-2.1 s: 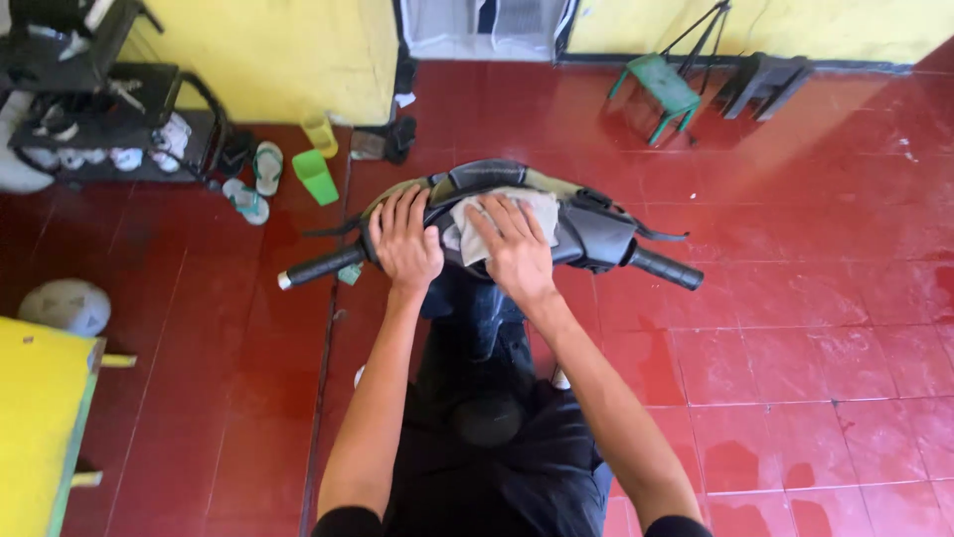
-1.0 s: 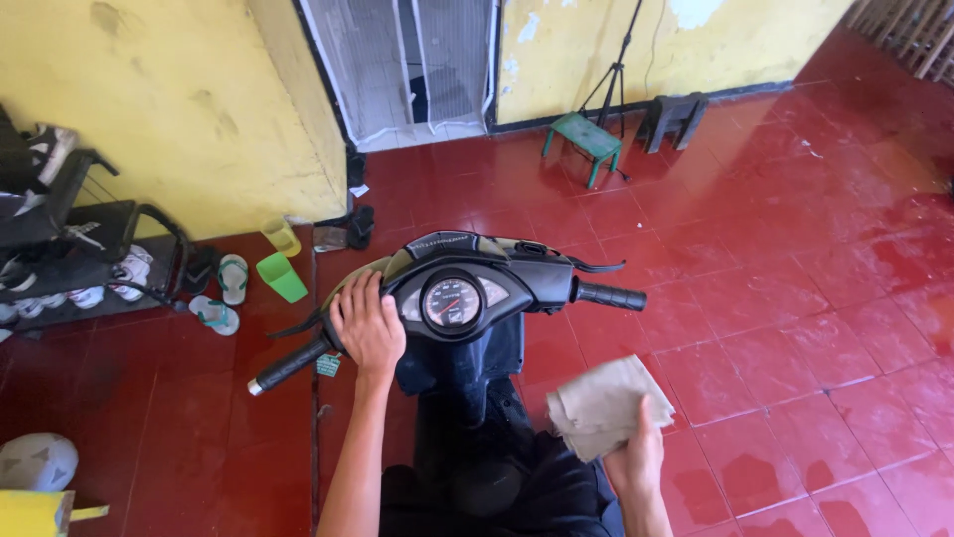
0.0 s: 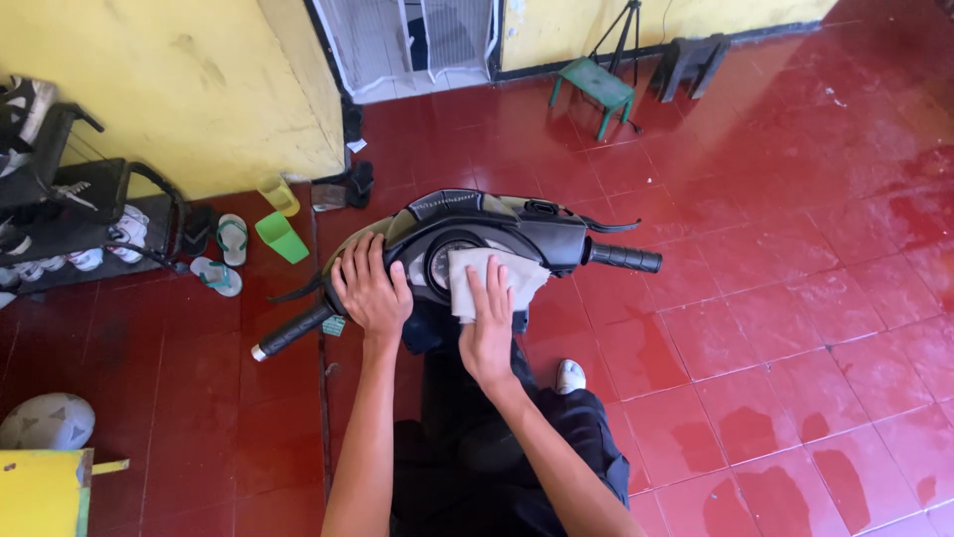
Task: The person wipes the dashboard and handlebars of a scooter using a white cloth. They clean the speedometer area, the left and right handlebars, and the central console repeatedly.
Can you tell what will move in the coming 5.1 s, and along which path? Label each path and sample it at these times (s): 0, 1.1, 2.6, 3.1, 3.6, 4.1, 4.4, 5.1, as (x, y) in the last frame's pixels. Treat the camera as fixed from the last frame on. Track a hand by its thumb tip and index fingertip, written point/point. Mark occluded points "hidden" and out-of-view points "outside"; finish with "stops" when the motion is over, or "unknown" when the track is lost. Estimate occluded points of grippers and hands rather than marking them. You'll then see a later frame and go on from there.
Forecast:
white cloth: (493, 282) (504, 259) (448, 256) (455, 251) (455, 257) (476, 252) (516, 262) (513, 365)
left hand: (400, 261)/(381, 234) (398, 265)/(377, 233) (395, 249)/(383, 228) (390, 255)/(385, 229) (396, 265)/(382, 230) (396, 272)/(380, 235) (397, 274)/(381, 238) (511, 366)/(496, 351)
right hand: (481, 323)/(468, 267) (479, 304)/(478, 247) (437, 291)/(400, 258) (432, 266)/(404, 249) (427, 272)/(399, 251) (456, 264)/(437, 245) (523, 278)/(507, 246) (520, 346)/(514, 341)

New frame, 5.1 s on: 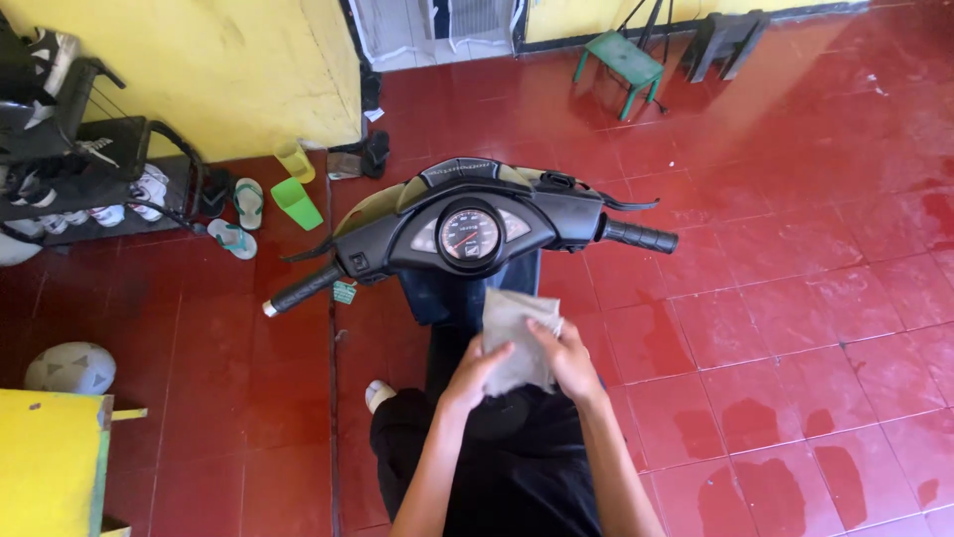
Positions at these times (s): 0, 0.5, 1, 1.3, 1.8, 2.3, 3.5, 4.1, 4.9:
white cloth: (519, 339) (516, 370) (559, 297) (563, 218) (541, 245) (527, 328) (565, 234) (558, 268) (570, 289)
left hand: (517, 340)/(503, 326) (512, 355)/(518, 362) (451, 299)/(436, 284) (389, 223)/(366, 202) (391, 225)/(375, 203) (394, 226)/(376, 207) (390, 236)/(371, 210) stops
right hand: (526, 318)/(522, 315) (539, 354)/(526, 348) (551, 303)/(550, 284) (546, 245)/(555, 183) (514, 279)/(530, 217) (543, 313)/(541, 311) (544, 257)/(564, 209) (558, 291)/(565, 252) (590, 272)/(588, 277)

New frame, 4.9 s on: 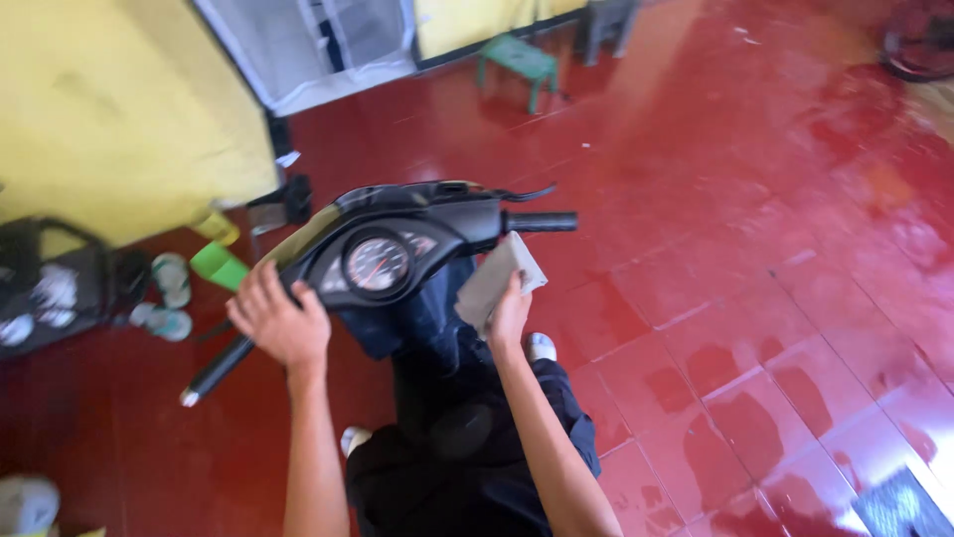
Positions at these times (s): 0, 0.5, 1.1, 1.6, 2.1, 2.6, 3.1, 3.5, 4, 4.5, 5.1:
white cloth: (498, 282) (453, 265) (462, 290) (452, 328) (438, 312) (436, 294) (438, 328) (423, 361) (407, 359) (409, 370) (409, 381)
left hand: (301, 282)/(273, 257) (307, 278)/(280, 256) (303, 279)/(273, 258) (302, 282)/(273, 258) (299, 285)/(272, 260) (300, 284)/(274, 257) (302, 325)/(256, 313) (396, 365)/(382, 350) (425, 362)/(391, 334) (375, 365)/(362, 338) (367, 347)/(376, 320)
right hand: (510, 262)/(514, 266) (447, 274)/(474, 249) (492, 265)/(475, 267) (454, 311)/(461, 311) (438, 275)/(441, 286) (417, 266)/(420, 268) (437, 339)/(445, 309) (431, 364)/(430, 340) (426, 385)/(404, 369) (444, 337)/(424, 316) (412, 364)/(398, 361)

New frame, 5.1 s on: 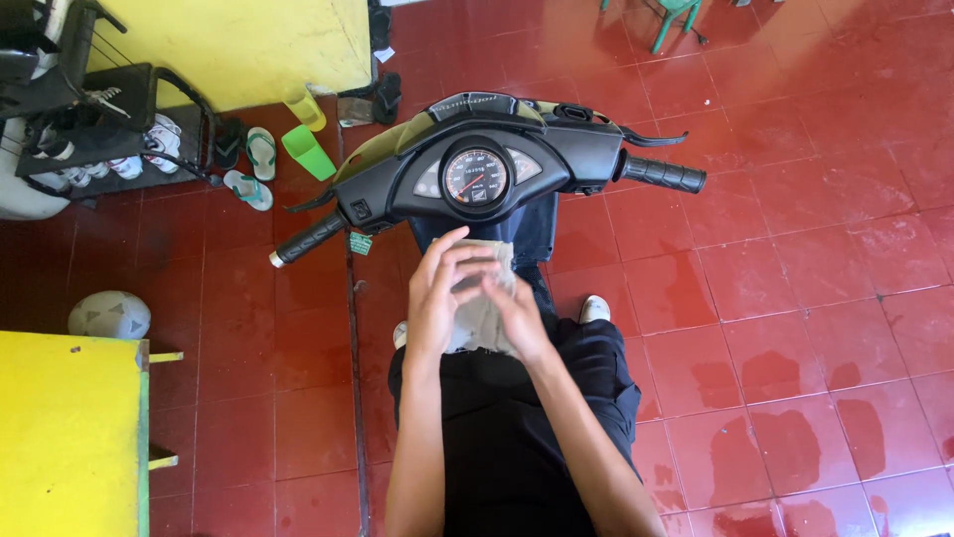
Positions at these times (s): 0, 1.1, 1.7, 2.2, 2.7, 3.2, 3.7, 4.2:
white cloth: (481, 295) (507, 267) (528, 276) (512, 283) (513, 281) (521, 303) (519, 294) (517, 315)
left hand: (454, 251)/(465, 229) (492, 293)/(489, 295) (514, 304)/(511, 289) (486, 296)/(478, 274) (513, 304)/(490, 306) (517, 320)/(501, 288) (515, 318)/(510, 300) (516, 327)/(499, 278)
right hand: (487, 282)/(472, 276) (513, 298)/(516, 252) (536, 267)/(537, 229) (525, 272)/(536, 227) (538, 270)/(528, 257) (530, 282)/(545, 267) (526, 284)/(545, 274) (565, 300)/(545, 241)

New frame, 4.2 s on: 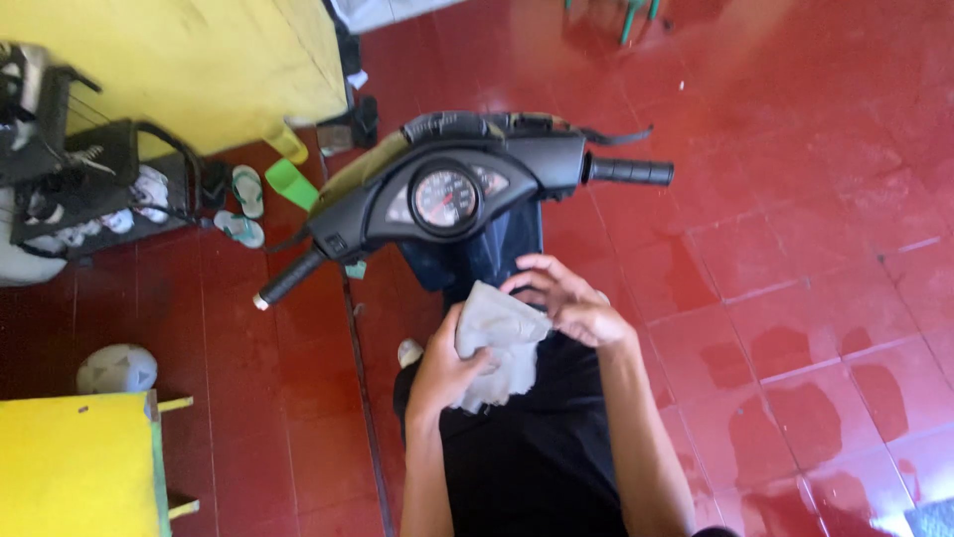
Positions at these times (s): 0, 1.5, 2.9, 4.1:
white cloth: (498, 345) (455, 311) (405, 290) (381, 243)
left hand: (499, 356)/(478, 306) (379, 354)/(422, 299) (380, 286)/(388, 282) (397, 282)/(388, 236)
right hand: (543, 326)/(518, 266) (475, 308)/(477, 292) (499, 226)/(506, 182) (493, 233)/(501, 188)

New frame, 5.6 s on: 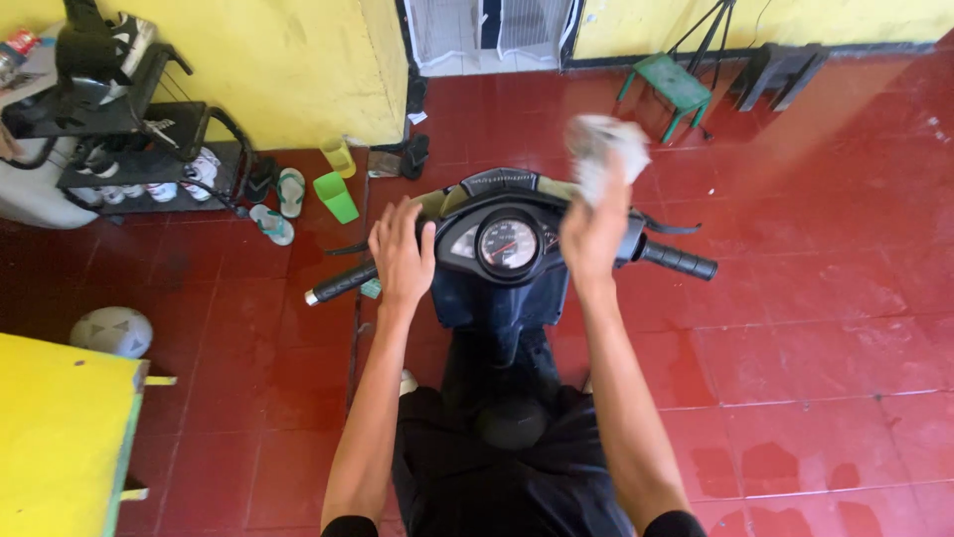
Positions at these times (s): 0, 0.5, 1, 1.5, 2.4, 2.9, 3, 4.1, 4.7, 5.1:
white cloth: (605, 154) (457, 183) (502, 160) (483, 168) (502, 184) (492, 194) (497, 192) (568, 187) (744, 204) (598, 236)
left hand: (432, 221)/(419, 202) (429, 220)/(421, 206) (435, 208)/(422, 202) (422, 200)/(411, 202) (421, 204)/(412, 201) (425, 200)/(423, 196) stops
right hand: (576, 191)/(577, 176) (462, 190)/(462, 183) (511, 170)/(516, 165) (482, 174)/(478, 168) (480, 192)/(476, 183) (489, 203)/(478, 193) (497, 209)/(487, 199) (571, 202)/(572, 208) (691, 236)/(690, 217) (564, 269)/(590, 229)

